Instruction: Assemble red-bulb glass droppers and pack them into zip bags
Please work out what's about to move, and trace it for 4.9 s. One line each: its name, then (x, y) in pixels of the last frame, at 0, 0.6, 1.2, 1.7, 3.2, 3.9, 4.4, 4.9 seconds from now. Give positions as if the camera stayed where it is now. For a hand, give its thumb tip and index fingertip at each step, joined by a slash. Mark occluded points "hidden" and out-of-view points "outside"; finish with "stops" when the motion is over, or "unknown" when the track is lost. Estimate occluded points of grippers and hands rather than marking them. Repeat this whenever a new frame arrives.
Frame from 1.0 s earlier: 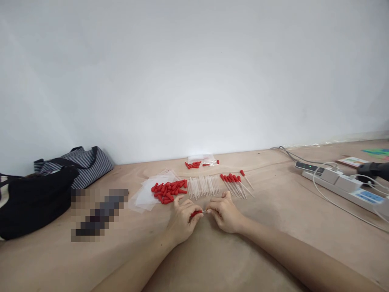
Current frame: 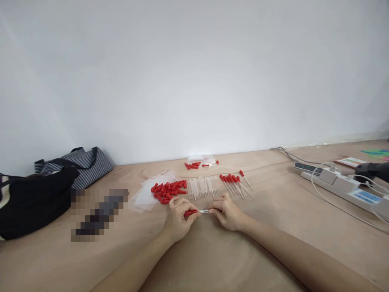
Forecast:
red rubber bulb: (191, 213) (219, 177) stops
glass dropper tube: (207, 211) (225, 185) hidden hidden (226, 187) stops
left hand: (199, 213)/(197, 214) (182, 199)/(183, 192) (180, 196)/(184, 194) (181, 196)/(184, 194) (197, 207)/(200, 209) (200, 212)/(201, 214) stops
right hand: (211, 210)/(210, 217) (227, 185)/(227, 190) (222, 182)/(222, 183) (218, 182)/(219, 183) (212, 211)/(205, 212) (212, 210)/(208, 213) (210, 210)/(209, 216) (210, 209)/(211, 214)

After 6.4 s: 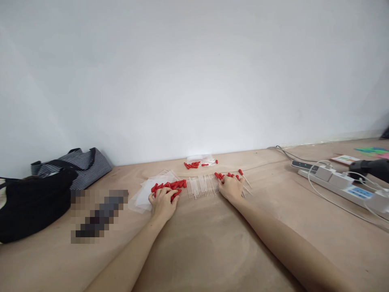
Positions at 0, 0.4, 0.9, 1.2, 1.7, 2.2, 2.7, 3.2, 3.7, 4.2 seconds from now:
red rubber bulb: hidden (175, 195) (175, 194) (195, 205) (200, 209) (197, 203) (196, 206) (200, 209) (200, 209) (195, 210)
glass dropper tube: hidden hidden (215, 186) (213, 202) (210, 205) (210, 202) (209, 205) stops
left hand: (177, 195)/(178, 193) (176, 195)/(176, 195) (176, 194)/(178, 193) (192, 207)/(196, 205) (202, 209)/(204, 209) (199, 204)/(201, 205) (199, 206)/(201, 207) (202, 208)/(205, 209) (203, 208)/(205, 212) (200, 210)/(199, 210)
right hand: (223, 182)/(223, 184) (220, 182)/(222, 183) (218, 181)/(220, 186) (219, 202)/(220, 205) (214, 208)/(213, 208) (217, 203)/(216, 207) (215, 207)/(208, 207) (215, 208)/(212, 210) (212, 206)/(210, 212) (210, 207)/(209, 207)

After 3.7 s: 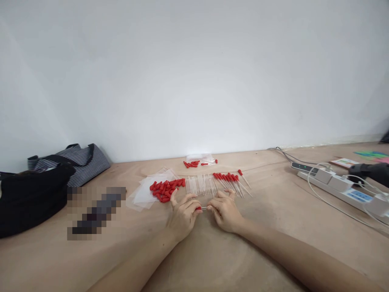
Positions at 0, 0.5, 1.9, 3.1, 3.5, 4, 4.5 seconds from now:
red rubber bulb: (198, 208) (193, 209) (215, 176) stops
glass dropper tube: (207, 208) (205, 208) hidden hidden (221, 185) stops
red rubber bulb: hidden hidden hidden (185, 195) (194, 213) (198, 211) (196, 207)
glass dropper tube: hidden hidden hidden (215, 191) (210, 211) (207, 210) (207, 205)
left hand: (201, 208)/(203, 212) (198, 210)/(197, 210) (184, 197)/(180, 192) (185, 196)/(187, 197) (196, 214)/(200, 211) (197, 212)/(202, 210) (197, 207)/(201, 206)
right hand: (210, 206)/(208, 212) (208, 207)/(207, 207) (215, 187)/(218, 189) (220, 186)/(222, 187) (220, 207)/(221, 209) (210, 209)/(208, 211) (212, 205)/(211, 208)

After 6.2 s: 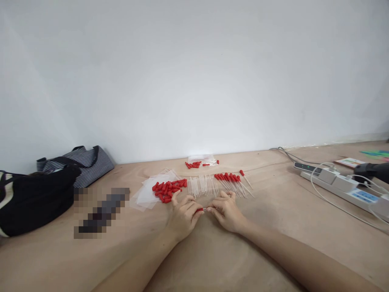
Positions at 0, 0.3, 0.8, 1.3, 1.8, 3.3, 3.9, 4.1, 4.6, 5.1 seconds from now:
red rubber bulb: (199, 209) (199, 207) (200, 210) (200, 212) (195, 212) (225, 175) hidden hidden hidden hidden
glass dropper tube: (207, 209) (208, 207) (208, 209) (209, 210) (207, 210) (230, 184) hidden hidden hidden hidden
red rubber bulb: hidden hidden hidden hidden hidden hidden hidden (170, 197) (168, 198) (173, 207)
glass dropper tube: hidden hidden hidden hidden hidden hidden hidden hidden (214, 189) (209, 204)
left hand: (202, 210)/(202, 213) (201, 208)/(204, 206) (201, 211)/(203, 212) (203, 213)/(205, 213) (203, 215)/(202, 209) (178, 197)/(177, 190) (176, 196)/(170, 194) (175, 196)/(169, 198) (173, 193)/(171, 199) (190, 214)/(189, 217)
right hand: (210, 209)/(208, 212) (214, 206)/(210, 207) (214, 208)/(211, 211) (213, 208)/(213, 213) (212, 207)/(211, 211) (231, 183)/(230, 183) (220, 184)/(221, 186) (219, 184)/(220, 187) (218, 185)/(220, 188) (218, 206)/(222, 208)

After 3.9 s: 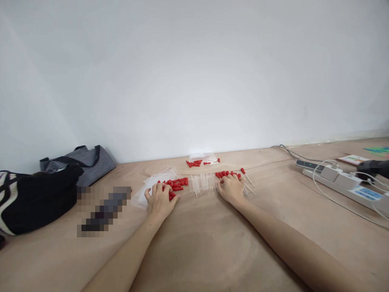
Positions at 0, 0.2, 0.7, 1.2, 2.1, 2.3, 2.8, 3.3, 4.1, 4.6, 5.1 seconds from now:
red rubber bulb: hidden (172, 195) (170, 196) (174, 205) (184, 225) (198, 206) (198, 202) (196, 201) (198, 204) stops
glass dropper tube: hidden hidden (215, 187) (210, 202) (208, 205) (213, 197) (209, 201) (209, 199) (207, 203) (207, 206) (210, 204)
left hand: (177, 195)/(171, 193) (176, 195)/(170, 196) (175, 191)/(172, 197) (192, 212)/(191, 215) (186, 225)/(183, 227) (197, 207)/(196, 209) (199, 203)/(201, 204) (199, 202)/(200, 202) (199, 203)/(203, 203) (203, 207)/(205, 208) (203, 210)/(203, 204)
right hand: (221, 182)/(222, 185) (220, 182)/(222, 185) (219, 183)/(221, 186) (220, 204)/(223, 206) (215, 203)/(214, 205) (220, 197)/(218, 200) (217, 203)/(212, 203) (216, 202)/(211, 203) (217, 207)/(209, 208) (213, 207)/(209, 210) (215, 202)/(214, 209)

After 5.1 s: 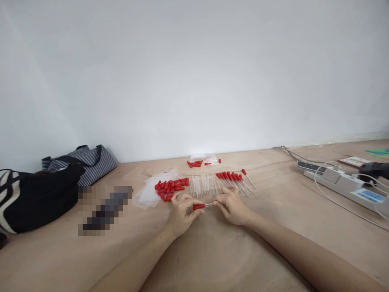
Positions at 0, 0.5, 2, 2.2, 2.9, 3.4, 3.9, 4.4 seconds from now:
red rubber bulb: hidden hidden (171, 197) (173, 195) (195, 209) (196, 204) (195, 206) (196, 210)
glass dropper tube: hidden hidden hidden (215, 188) (210, 207) (210, 202) (206, 206) (207, 208)
left hand: (204, 210)/(203, 204) (202, 205)/(202, 204) (174, 197)/(172, 197) (173, 196)/(173, 197) (197, 209)/(199, 208) (197, 205)/(199, 207) (198, 205)/(201, 207) (201, 210)/(202, 211)
right hand: (216, 202)/(215, 209) (212, 202)/(211, 207) (220, 184)/(222, 186) (221, 184)/(222, 186) (218, 208)/(218, 204) (215, 202)/(214, 204) (212, 206)/(209, 209) (213, 209)/(210, 212)

